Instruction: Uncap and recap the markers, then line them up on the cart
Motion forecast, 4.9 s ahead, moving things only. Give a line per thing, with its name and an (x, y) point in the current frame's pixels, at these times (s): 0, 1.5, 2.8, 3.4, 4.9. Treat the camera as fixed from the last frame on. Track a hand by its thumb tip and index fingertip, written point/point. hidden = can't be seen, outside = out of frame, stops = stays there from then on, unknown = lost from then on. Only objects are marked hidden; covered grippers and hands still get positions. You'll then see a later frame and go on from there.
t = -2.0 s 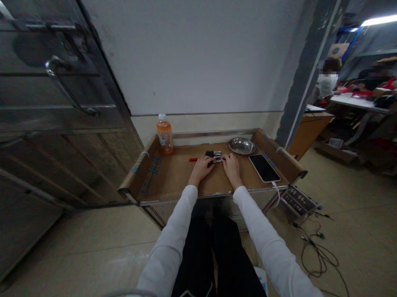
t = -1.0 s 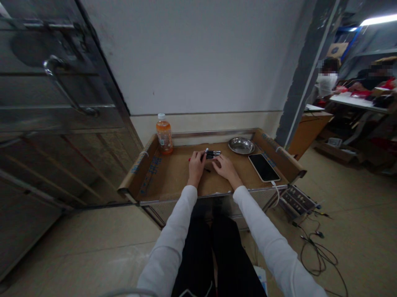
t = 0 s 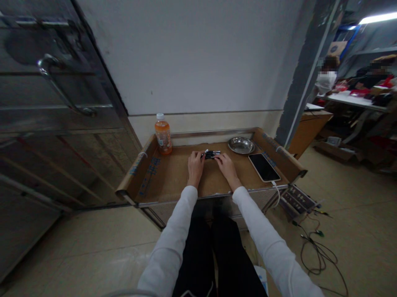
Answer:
black marker: (203, 154) (197, 156) (193, 161) stops
left hand: (205, 155)/(204, 153) (199, 156)/(199, 156) (208, 162)/(210, 160) (209, 162)/(209, 162) (210, 162)/(211, 159)
right hand: (216, 159)/(213, 158) (221, 160)/(215, 152) (220, 160)/(217, 159) (216, 162)/(214, 161) (216, 162)/(211, 150)

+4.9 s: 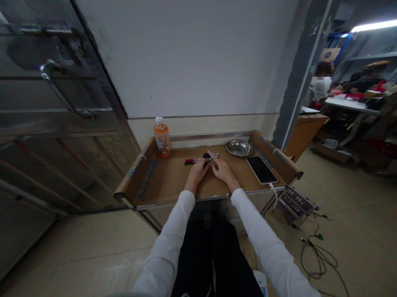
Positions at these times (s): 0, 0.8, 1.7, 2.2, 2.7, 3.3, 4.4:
black marker: (207, 163) hidden (191, 166) stops
right hand: (215, 164)/(210, 152) (213, 165)/(210, 157) (219, 164)/(216, 160) (219, 163)/(218, 162) (219, 162)/(218, 160) (220, 160)/(218, 159) (218, 162)/(214, 158)

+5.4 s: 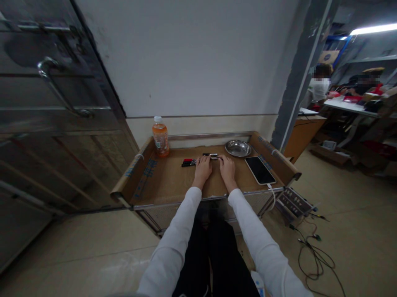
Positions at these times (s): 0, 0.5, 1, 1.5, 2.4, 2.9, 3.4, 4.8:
black marker: (212, 158) (212, 162) (200, 162) (192, 166) (192, 167) (189, 172) stops
left hand: (211, 163)/(212, 156) (211, 164)/(211, 163) (201, 163)/(200, 161) (192, 168)/(191, 165) (195, 167)/(192, 163) (207, 162)/(208, 159) (209, 161)/(212, 161) (214, 162)/(214, 158)
right hand: (220, 159)/(218, 158) (221, 159)/(218, 159) (214, 166)/(208, 153) (215, 165)/(211, 162) (211, 163)/(208, 156) (216, 161)/(215, 156) (217, 160)/(216, 160) (223, 159)/(220, 158)

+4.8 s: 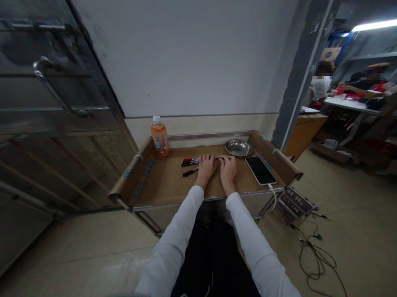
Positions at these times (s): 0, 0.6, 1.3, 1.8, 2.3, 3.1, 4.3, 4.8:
black marker: (213, 158) (208, 161) (195, 159) (191, 165) (190, 167) (186, 171) stops
left hand: (214, 163)/(213, 158) (209, 163)/(211, 160) (199, 160)/(198, 156) (191, 166)/(192, 163) (199, 165)/(197, 165) (212, 169)/(215, 168) stops
right hand: (222, 159)/(219, 158) (224, 159)/(221, 158) (213, 165)/(211, 152) (216, 166)/(210, 164) (216, 166)/(211, 164) (219, 165)/(217, 164) stops

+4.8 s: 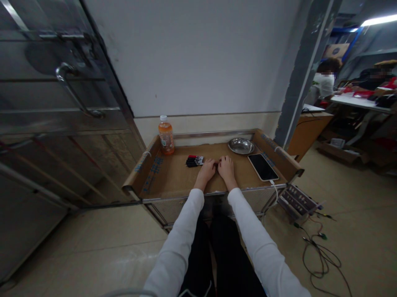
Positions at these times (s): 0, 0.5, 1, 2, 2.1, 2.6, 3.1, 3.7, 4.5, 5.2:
black marker: (195, 165) (194, 165) (202, 163) (211, 157) (211, 156) (208, 157) (207, 157) (207, 158) (214, 159) (214, 159)
left hand: (213, 166)/(218, 165) (205, 162)/(207, 161) (205, 162)/(206, 160) (213, 159)/(215, 152) (213, 158)/(214, 153) (204, 155)/(203, 152) (201, 156)/(200, 153) (206, 160)/(207, 158) (216, 165)/(217, 163) (214, 163)/(216, 162)
right hand: (221, 163)/(220, 161) (220, 162)/(218, 160) (215, 164)/(212, 161) (216, 162)/(214, 159) (215, 163)/(213, 160) (217, 163)/(214, 162) (218, 161)/(215, 161) (220, 161)/(217, 160) (222, 158)/(220, 156) (221, 161)/(218, 160)

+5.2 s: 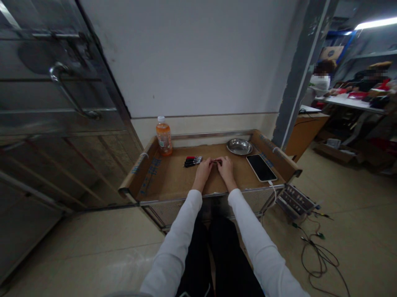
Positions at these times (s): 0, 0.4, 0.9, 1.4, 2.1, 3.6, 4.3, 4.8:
black marker: (192, 165) (192, 165) (192, 165) (191, 165) (206, 160) (206, 158) (213, 159) (212, 160)
left hand: (212, 164)/(214, 163) (209, 162)/(209, 162) (209, 162)/(209, 163) (197, 162)/(197, 161) (210, 161)/(209, 159) (201, 155)/(199, 152) (212, 165)/(212, 164) (209, 161)/(211, 159)

